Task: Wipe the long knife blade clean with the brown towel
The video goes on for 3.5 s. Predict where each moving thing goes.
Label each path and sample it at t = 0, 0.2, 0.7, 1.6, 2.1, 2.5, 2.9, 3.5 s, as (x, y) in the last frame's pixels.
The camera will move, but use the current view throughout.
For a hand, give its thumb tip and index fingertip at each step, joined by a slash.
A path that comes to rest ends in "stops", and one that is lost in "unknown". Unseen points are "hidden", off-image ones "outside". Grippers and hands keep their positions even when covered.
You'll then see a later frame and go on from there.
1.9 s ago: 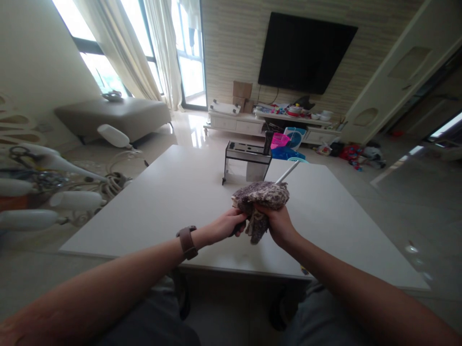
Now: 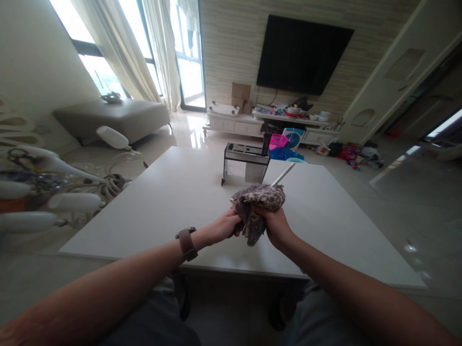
brown patterned towel: (257, 206) (257, 206) (276, 191) (275, 191) (255, 208) (258, 205) (273, 193) (299, 178)
left hand: (246, 217)/(244, 224) (246, 215)/(241, 223) (254, 217)/(246, 220) (246, 208)/(246, 219) (244, 220)/(241, 226) (245, 216)/(240, 224) (253, 216)/(246, 219) (248, 213)/(246, 223)
right hand: (252, 206)/(255, 200) (253, 205)/(255, 198) (274, 187)/(275, 185) (274, 187)/(274, 184) (250, 207)/(253, 202) (254, 203)/(255, 198) (270, 188)/(273, 186) (299, 174)/(299, 174)

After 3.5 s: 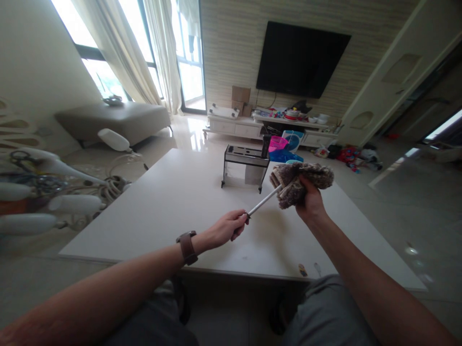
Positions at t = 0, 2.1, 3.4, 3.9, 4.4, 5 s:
long steel blade with black handle: (262, 202) (258, 198) (252, 205) (229, 168) (228, 178) (231, 176)
brown patterned towel: (299, 180) (266, 199) hidden (273, 200) (257, 217) (244, 209)
left hand: (250, 214)/(247, 225) (259, 230)/(246, 224) (244, 230)/(231, 231) (231, 192)/(229, 203) (244, 211)/(242, 203) (244, 211)/(236, 214)
right hand: (299, 175)/(299, 175) (266, 196)/(263, 193) unknown

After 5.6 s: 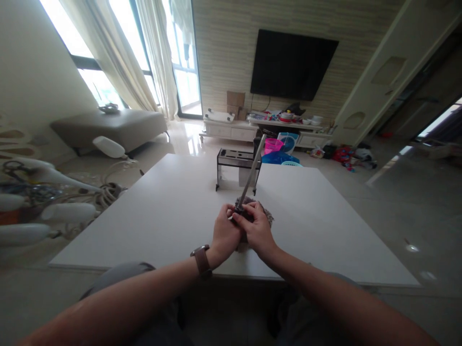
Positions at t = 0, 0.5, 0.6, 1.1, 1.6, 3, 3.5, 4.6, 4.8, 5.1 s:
long steel blade with black handle: (246, 186) (284, 164) (270, 167) (241, 187) (228, 199) (233, 191) (227, 201) (231, 193) (229, 194) (229, 198)
brown patterned towel: (258, 215) (240, 216) (233, 202) (226, 188) hidden (190, 175) (225, 196) (187, 175) (214, 188) (225, 195)
left hand: (247, 220)/(239, 213) (232, 205)/(232, 201) (226, 197)/(226, 191) (207, 182)/(214, 184) unknown
right hand: (235, 211)/(236, 209) (275, 186)/(276, 188) (269, 190)/(270, 194) (246, 208)/(245, 210) (235, 212)/(240, 223) (244, 209)/(246, 214) (231, 220)/(233, 223) (241, 211)/(245, 215) (239, 212)/(244, 214) (234, 218)/(236, 210)

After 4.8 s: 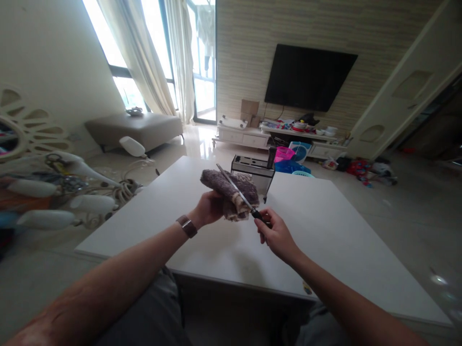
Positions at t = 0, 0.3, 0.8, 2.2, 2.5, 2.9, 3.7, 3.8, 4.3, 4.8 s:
long steel blade with black handle: (245, 200) (245, 204) (239, 206) (243, 204) (242, 207) (238, 206) (246, 198) (245, 202) (241, 204) (235, 208)
brown patterned towel: (231, 193) (241, 200) (229, 187) (240, 200) (241, 201) (215, 179) (238, 196) (243, 201) (238, 194) (207, 175)
left hand: (226, 194)/(234, 191) (247, 208)/(246, 197) (232, 191)/(230, 182) (243, 206)/(246, 197) (246, 207)/(245, 194) (218, 179)/(215, 174) (237, 204)/(243, 196) (243, 210)/(246, 199) (237, 198)/(236, 192) (208, 175)/(208, 172)
right hand: (255, 219)/(258, 221) (249, 225)/(250, 217) (247, 224)/(250, 231) (249, 224)/(253, 220) (246, 227)/(249, 234) (247, 226)/(252, 232) (254, 225)/(253, 228) (252, 226)/(255, 232) (247, 225)/(245, 231) (245, 231)/(242, 237)

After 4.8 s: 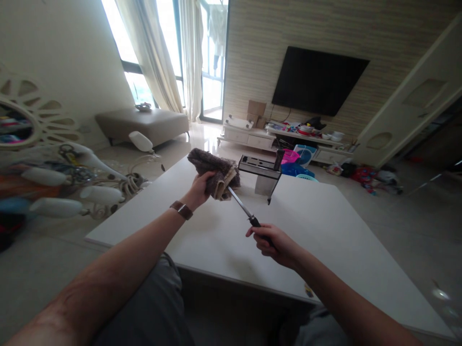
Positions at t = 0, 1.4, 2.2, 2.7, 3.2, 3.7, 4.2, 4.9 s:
long steel blade with black handle: (243, 207) (248, 204) (257, 199) (250, 206) (245, 207) (252, 199) (259, 196) (252, 207)
brown patterned towel: (216, 173) (238, 187) (225, 183) (250, 202) (225, 179) (209, 173) (213, 173) (249, 200)
left hand: (217, 173)/(217, 171) (239, 189)/(238, 183) (224, 183)/(228, 178) (253, 205)/(250, 197) (227, 179)/(226, 175) (208, 174)/(211, 167) (205, 175)/(211, 166) (251, 206)/(254, 198)
right hand: (252, 230)/(249, 235) (255, 222)/(256, 229) (261, 218)/(266, 222) (254, 226)/(255, 227) (251, 226)/(255, 232) (263, 221)/(262, 226) (267, 220)/(268, 222) (253, 227)/(254, 221)

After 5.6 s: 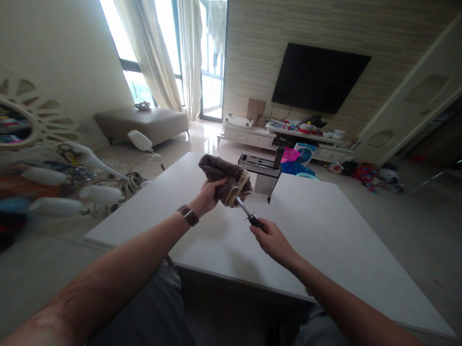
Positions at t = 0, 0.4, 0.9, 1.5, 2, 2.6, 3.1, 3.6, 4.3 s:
long steel blade with black handle: (243, 206) (243, 207) (256, 196) (251, 205) (248, 203) (243, 205) (253, 198) (254, 208) (245, 203)
brown patterned towel: (227, 179) (205, 168) (225, 182) (249, 200) (246, 194) (216, 173) (215, 178) (253, 206) (229, 181)
left hand: (229, 179)/(227, 174) (206, 169)/(207, 163) (220, 184)/(227, 178) (252, 206)/(251, 199) (248, 198)/(244, 190) (218, 173)/(217, 168) (212, 180)/(218, 172) (254, 209)/(255, 202) (229, 182)/(229, 178)
right hand: (250, 226)/(255, 234) (254, 229)/(257, 235) (261, 219)/(266, 221) (256, 221)/(257, 218) (254, 220)/(254, 226) (252, 226)/(253, 232) (260, 221)/(264, 221) (257, 223)/(257, 220) (253, 223)/(258, 224)

